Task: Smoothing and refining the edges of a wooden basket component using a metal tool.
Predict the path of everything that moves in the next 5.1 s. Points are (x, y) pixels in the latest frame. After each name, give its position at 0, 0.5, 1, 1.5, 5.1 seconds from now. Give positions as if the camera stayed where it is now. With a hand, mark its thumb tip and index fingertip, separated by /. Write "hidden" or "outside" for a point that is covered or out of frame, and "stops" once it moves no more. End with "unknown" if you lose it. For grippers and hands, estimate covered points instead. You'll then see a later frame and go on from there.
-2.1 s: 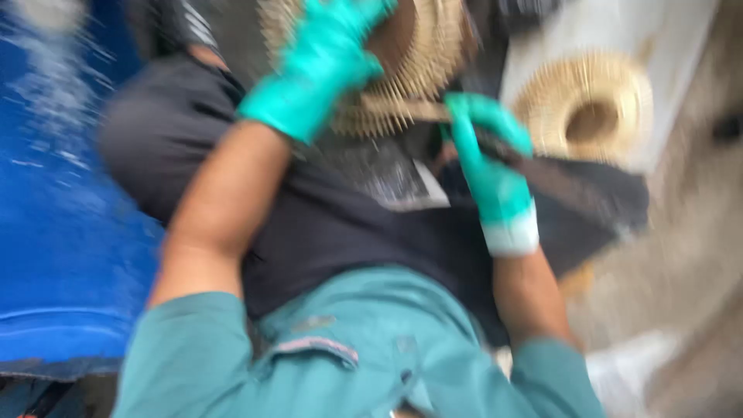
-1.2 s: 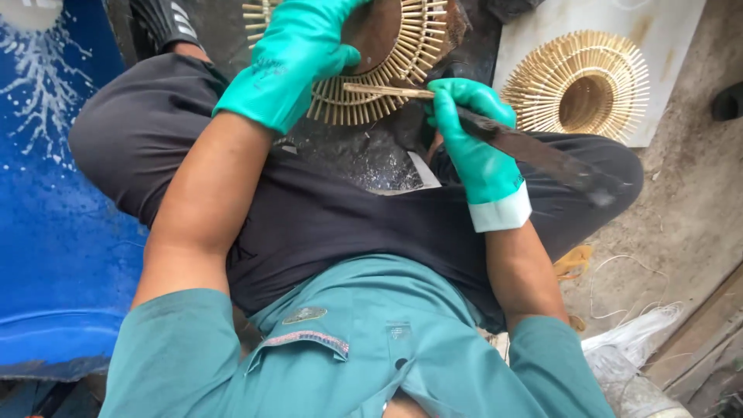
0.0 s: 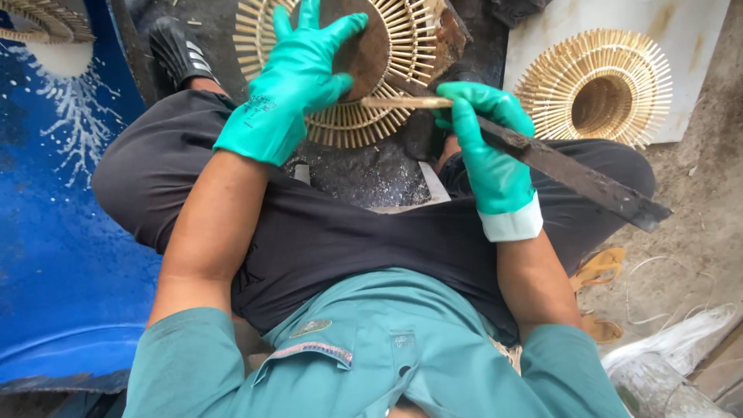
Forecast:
round bamboo spoked basket frame with wooden center: (337, 49) (341, 48) (343, 48) (337, 52) (335, 67)
long dark metal blade: (528, 151) (613, 83) (555, 45) (508, 67) (468, 76)
flat bamboo stick: (413, 102) (499, 49) (467, 61) (454, 65) (422, 65)
left hand: (337, 90)/(357, 17) (356, 94)/(355, 8) (358, 100)/(350, 5) (351, 103)/(350, 10) (357, 95)/(335, 39)
right hand: (456, 104)/(456, 93) (527, 66)/(527, 72) (491, 66)/(503, 78) (477, 68)/(492, 73) (449, 62)/(468, 59)

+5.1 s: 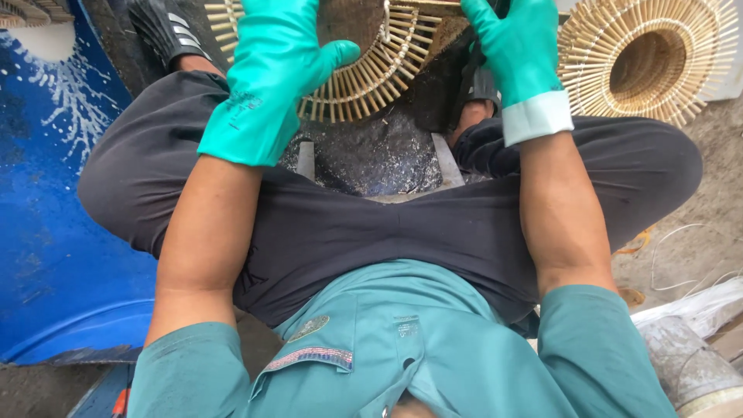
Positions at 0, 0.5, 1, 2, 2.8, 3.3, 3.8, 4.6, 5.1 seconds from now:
round bamboo spoked basket frame with wooden center: (325, 14) (325, 16) (331, 26) (329, 23) (334, 33) (326, 28) (324, 27) (321, 31) (322, 36)
long dark metal blade: (493, 17) (491, 26) (565, 52) (594, 41) (559, 134) (529, 123) (551, 117) (566, 111) (530, 109)
flat bamboo stick: (435, 3) (428, 20) (417, 44) (467, 42) (411, 98) (398, 110) (419, 106) (433, 93) (400, 82)
left hand: (354, 49)/outside (357, 53)/outside (354, 50)/(320, 3) (354, 54)/(321, 5) (356, 63)/(342, 3) (340, 81)/(342, 5) (341, 77)/outside (337, 76)/(327, 3) (335, 81)/(331, 6)
right hand: outside outside (472, 39)/(500, 42) (513, 36)/(540, 25) (453, 100)/(464, 87) (439, 111)/(453, 93) (462, 109)/(476, 95) (472, 99)/(486, 86) (454, 89)/(467, 72)

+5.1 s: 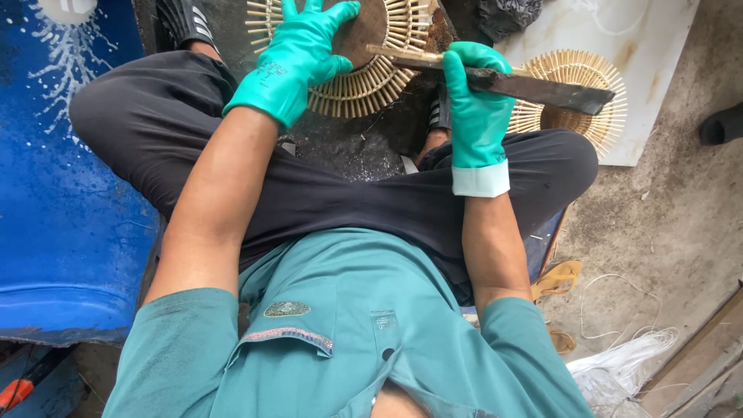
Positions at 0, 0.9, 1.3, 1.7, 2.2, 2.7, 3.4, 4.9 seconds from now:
round bamboo spoked basket frame with wooden center: (339, 28) (336, 35) (331, 40) (332, 44) (332, 31) (345, 32) (351, 18) outside
long dark metal blade: (505, 84) (464, 81) (429, 154) (432, 157) (475, 43) (470, 49) (429, 37) hidden
flat bamboo stick: (409, 55) (451, 57) (408, 125) (414, 130) (436, 26) (450, 7) hidden hidden
left hand: (343, 69)/(351, 6) (355, 77)/outside (353, 79)/outside (351, 88)/(344, 6) (352, 72)/outside (355, 77)/outside (370, 71)/outside outside
right hand: (450, 64)/(460, 53) (464, 47)/(469, 43) (421, 114)/(405, 107) (424, 115)/(408, 110) (456, 31)/outside (463, 17)/outside (424, 52)/(441, 31) outside

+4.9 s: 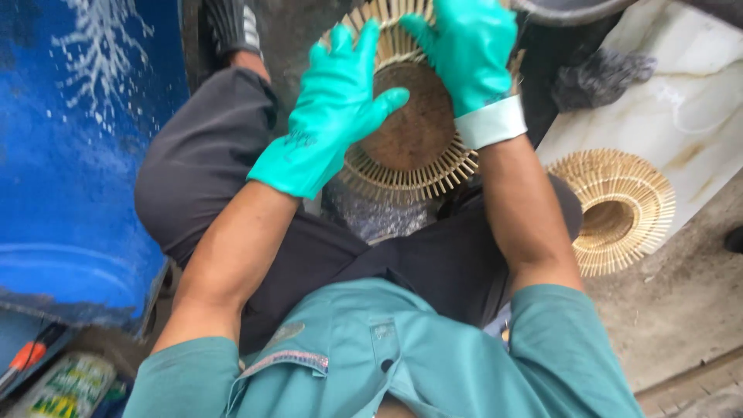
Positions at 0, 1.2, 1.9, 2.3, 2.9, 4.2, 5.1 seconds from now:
round bamboo spoked basket frame with wooden center: (401, 104) (401, 102) (401, 100) (407, 91) (406, 110) (403, 89) (403, 76)
left hand: (397, 97)/(367, 19) (370, 78)/(348, 17) (366, 97)/(342, 19) (394, 97)/(376, 2) (413, 123)/(405, 14) (375, 82)/outside (353, 90)/outside
right hand: (410, 21)/(441, 13) outside/(502, 7) (517, 19)/(517, 34) (472, 45)/(493, 62) (437, 28)/(465, 21) (522, 19)/(531, 34) (540, 37)/(542, 45)

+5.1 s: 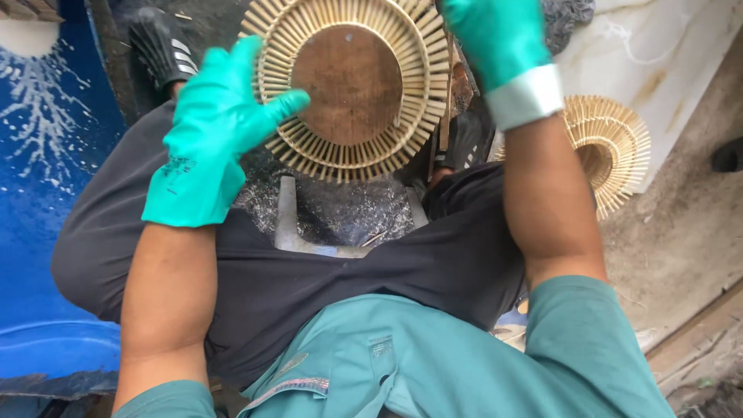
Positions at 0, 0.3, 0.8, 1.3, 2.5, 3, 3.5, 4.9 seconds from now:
round bamboo spoked basket frame with wooden center: (346, 81) (344, 84) (341, 95) (347, 102) (358, 106) (387, 74) (377, 59) (392, 35)
left hand: (297, 108)/(246, 25) (305, 97)/(235, 5) (302, 102)/(241, 23) (344, 113)/(294, 9) (307, 86)/(239, 26) (317, 50)/(270, 25) (381, 81)/outside (343, 35)/outside
right hand: (473, 10)/(478, 17) (424, 38)/(450, 45) (420, 23)/(440, 32) (375, 18)/(402, 14) unknown

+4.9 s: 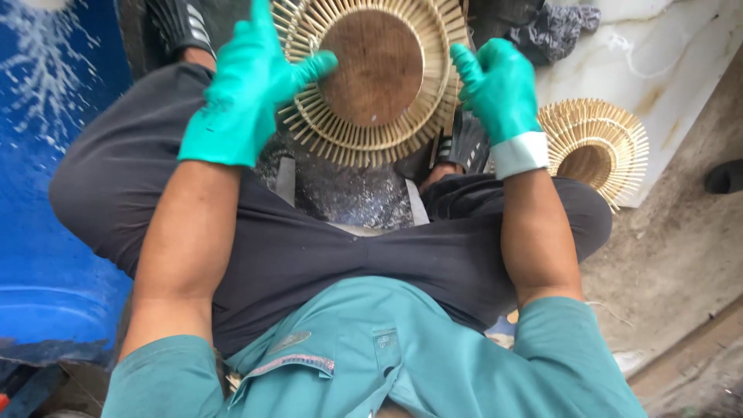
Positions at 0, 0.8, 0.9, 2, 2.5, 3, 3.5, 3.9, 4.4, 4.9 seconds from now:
round bamboo spoked basket frame with wooden center: (370, 67) (375, 61) (380, 60) (337, 25) (357, 31) (343, 25) (355, 8) outside outside (352, 1)
long dark metal blade: (434, 153) (434, 153) (434, 153) (469, 82) (466, 54) (485, 81) outside (479, 264) (457, 236) (449, 219)
left hand: (326, 64)/outside (287, 54)/(279, 55) (287, 59)/(298, 64) (332, 24)/(322, 12) (368, 52)/(375, 7) (363, 89)/outside (392, 56)/outside (381, 59)/outside (377, 53)/outside (386, 60)/outside
right hand: (448, 56)/(473, 77) (413, 49)/(436, 40) (423, 44)/(443, 36) (442, 64)/(460, 62) (444, 55)/(456, 40) (465, 59)/(464, 56) (625, 169)/(673, 128) (470, 145)/(483, 112) (461, 126)/(453, 118) (457, 127)/(451, 120)

